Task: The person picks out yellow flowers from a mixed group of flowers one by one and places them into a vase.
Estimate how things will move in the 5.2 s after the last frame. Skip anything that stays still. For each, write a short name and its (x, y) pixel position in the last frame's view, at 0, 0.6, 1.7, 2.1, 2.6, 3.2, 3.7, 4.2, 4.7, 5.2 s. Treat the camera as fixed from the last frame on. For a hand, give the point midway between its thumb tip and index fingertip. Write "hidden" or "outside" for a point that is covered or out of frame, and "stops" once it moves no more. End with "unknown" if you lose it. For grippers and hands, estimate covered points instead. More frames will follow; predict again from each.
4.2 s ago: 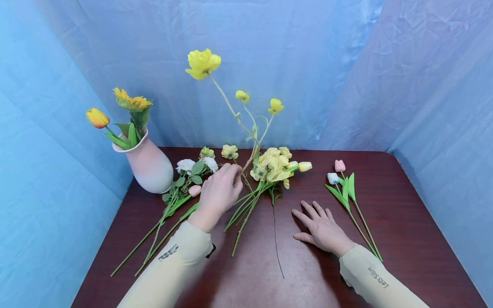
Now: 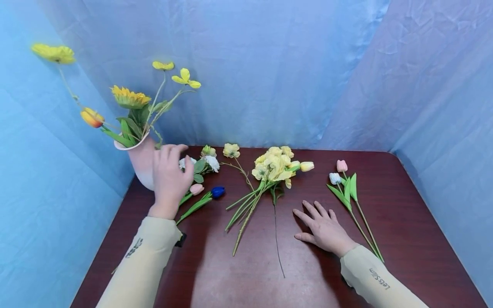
large pale yellow iris: (270, 168) (270, 168) (271, 167) (269, 165) (259, 148) (186, 90) (151, 94) (134, 101) (149, 122) (149, 122)
left hand: (188, 151) (233, 174) (255, 201) (255, 191) (227, 154) (167, 117) (146, 125) (137, 136) (161, 147) (236, 179)

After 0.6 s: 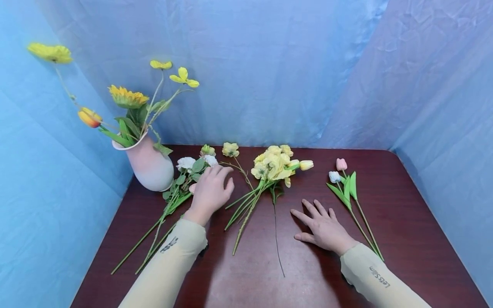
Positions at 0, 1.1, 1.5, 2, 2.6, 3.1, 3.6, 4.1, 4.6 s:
large pale yellow iris: (270, 166) (270, 167) (269, 164) (258, 148) (184, 89) (149, 93) (132, 101) (147, 122) (147, 122)
left hand: (233, 174) (254, 200) (254, 191) (226, 154) (165, 116) (144, 125) (136, 136) (160, 147) (235, 178)

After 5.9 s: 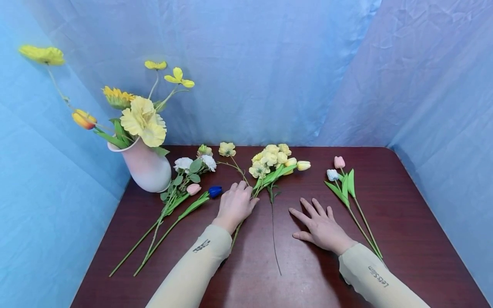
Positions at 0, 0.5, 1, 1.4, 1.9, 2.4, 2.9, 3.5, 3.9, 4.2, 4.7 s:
left hand: (256, 196) (252, 196) (247, 197) (247, 199) (249, 198) (244, 211) (246, 215) (246, 213) (242, 202) (238, 197) (231, 188)

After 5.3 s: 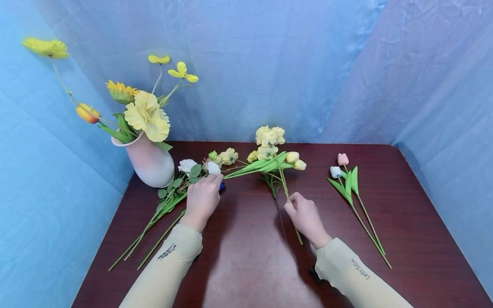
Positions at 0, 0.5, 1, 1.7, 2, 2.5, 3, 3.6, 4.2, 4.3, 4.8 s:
bunch of yellow tulips: (260, 166) (253, 167) (257, 171) (261, 181) (261, 181) (261, 180) (260, 183) (260, 181) (260, 182) (260, 181) (252, 175)
left hand: (218, 180) (210, 182) (216, 192) (227, 201) (233, 197) (227, 205) (224, 207) (234, 210) (231, 210) (229, 210) (228, 203)
right hand: (289, 203) (303, 202) (303, 200) (288, 188) (286, 185) (293, 181) (291, 184) (286, 172) (288, 167) (288, 167) (283, 168)

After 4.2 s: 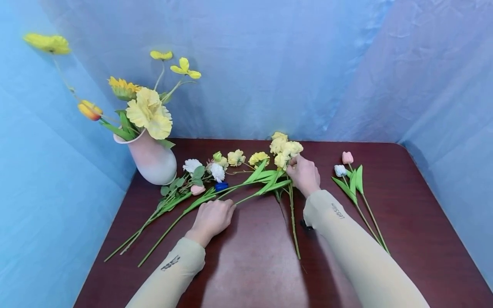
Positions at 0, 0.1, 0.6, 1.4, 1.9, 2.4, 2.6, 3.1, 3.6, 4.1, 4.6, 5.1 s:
pale yellow multi-bloom branch: (286, 167) (286, 167) (284, 167) (293, 171) (293, 173) (294, 174) (294, 174) (294, 173) (293, 173) (295, 173) (301, 171) (306, 161)
bunch of yellow tulips: (263, 181) (263, 180) (255, 174) (255, 174) (253, 178) (253, 178) (253, 178) (251, 172) (249, 174) (250, 175) (249, 172) (246, 171)
left hand: (234, 209) (232, 208) (231, 202) (223, 199) (221, 209) (229, 195) (237, 201) (233, 200) (230, 200) (237, 199) (232, 204) (229, 209)
right hand: (291, 165) (292, 166) (286, 166) (299, 170) (303, 172) (303, 199) (298, 205) (298, 205) (302, 204) (302, 204) (305, 200) (311, 191)

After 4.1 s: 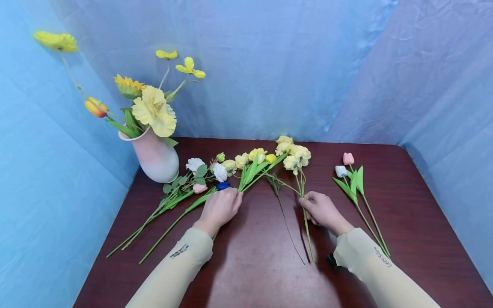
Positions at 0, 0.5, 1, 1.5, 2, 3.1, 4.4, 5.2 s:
pale yellow multi-bloom branch: (297, 173) (302, 171) (307, 161) (310, 160) (314, 161) (332, 152) (292, 181) (292, 181)
bunch of yellow tulips: (252, 174) (251, 171) (248, 170) (239, 170) (234, 160) (243, 176) stops
left hand: (239, 198) (234, 202) (231, 207) (230, 204) (224, 196) (228, 205) (243, 204) (267, 206)
right hand: (303, 204) (306, 199) (312, 190) (316, 188) (321, 190) (324, 185) (294, 201) (305, 218)

